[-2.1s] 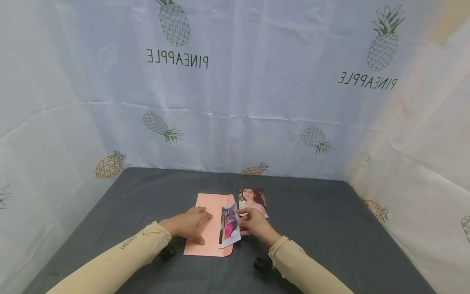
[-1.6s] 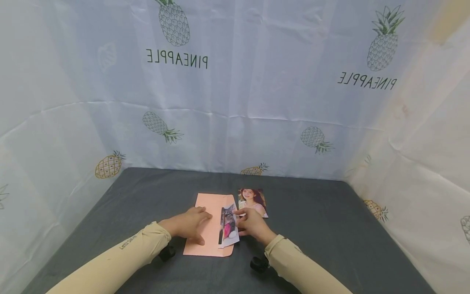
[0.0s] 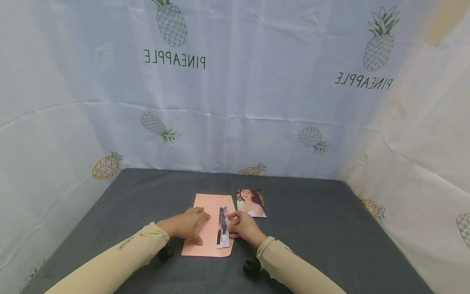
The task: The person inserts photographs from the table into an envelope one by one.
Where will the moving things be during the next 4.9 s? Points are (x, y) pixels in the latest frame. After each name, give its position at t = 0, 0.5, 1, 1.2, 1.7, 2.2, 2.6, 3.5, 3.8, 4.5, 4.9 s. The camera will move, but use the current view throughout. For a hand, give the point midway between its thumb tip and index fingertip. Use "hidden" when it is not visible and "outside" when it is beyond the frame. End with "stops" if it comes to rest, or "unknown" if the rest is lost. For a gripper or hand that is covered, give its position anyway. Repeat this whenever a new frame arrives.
right hand: (227, 227) (225, 228) (224, 229) (224, 229) (222, 229) (222, 230) (222, 230) (225, 228) (230, 222) (258, 200) (261, 202)

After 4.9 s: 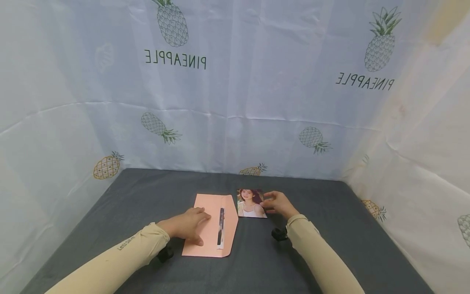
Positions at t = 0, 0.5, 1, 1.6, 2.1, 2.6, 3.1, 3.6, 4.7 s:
portrait photo of a woman in a white top: (251, 203) (251, 203) (251, 203) (250, 201) (254, 203) (255, 200) (247, 206) (243, 213) (241, 215)
right hand: (262, 203) (261, 205) (260, 210) (262, 207) (266, 204) (267, 198) (260, 203) (255, 209) (251, 210)

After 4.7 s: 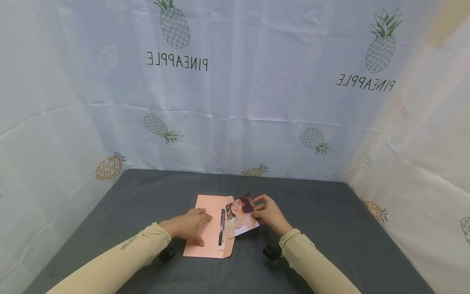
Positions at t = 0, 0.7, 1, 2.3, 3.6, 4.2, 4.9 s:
portrait photo of a woman in a white top: (242, 216) (239, 218) (238, 219) (234, 223) (229, 224) (227, 224) (224, 226)
right hand: (252, 211) (249, 213) (247, 215) (244, 221) (234, 222) (230, 225) (225, 228)

